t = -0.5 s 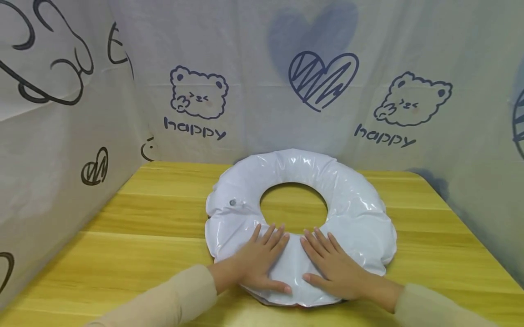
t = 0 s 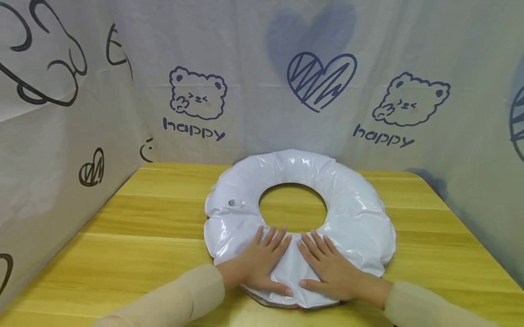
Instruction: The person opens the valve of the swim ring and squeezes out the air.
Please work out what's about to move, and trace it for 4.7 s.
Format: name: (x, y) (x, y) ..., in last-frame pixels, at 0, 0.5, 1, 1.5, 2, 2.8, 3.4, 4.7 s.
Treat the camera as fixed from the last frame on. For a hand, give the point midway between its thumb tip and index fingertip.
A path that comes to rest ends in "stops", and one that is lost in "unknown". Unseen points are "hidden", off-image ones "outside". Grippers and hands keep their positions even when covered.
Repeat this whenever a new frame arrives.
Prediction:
right hand: (295, 256) (292, 259) (293, 259) (299, 258) (299, 258) (312, 244) (310, 239) (321, 227)

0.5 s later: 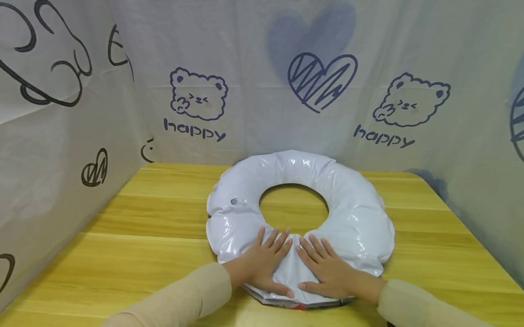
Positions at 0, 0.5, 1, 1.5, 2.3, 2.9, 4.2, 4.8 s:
right hand: (294, 259) (294, 259) (301, 258) (300, 258) (313, 244) (311, 239) (322, 228) (328, 225)

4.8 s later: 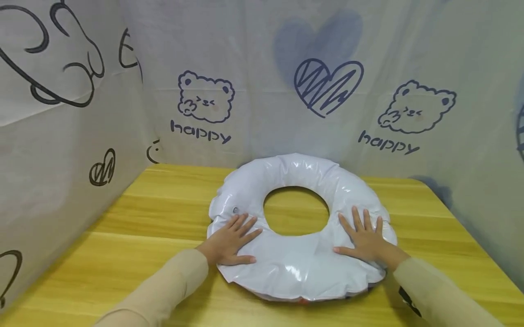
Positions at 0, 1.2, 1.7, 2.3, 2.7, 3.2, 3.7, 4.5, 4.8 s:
white inflatable swim ring: (301, 226) (300, 227) (295, 230) (286, 231) (286, 231) (286, 232) (286, 231) (271, 231) (267, 231)
left hand: (256, 240) (256, 241) (257, 247) (258, 251) (269, 252) (281, 263) (270, 252) (274, 257) (280, 256)
right hand: (331, 229) (330, 228) (303, 236) (297, 257) (295, 259) (287, 262) (285, 264) (297, 256) (305, 250)

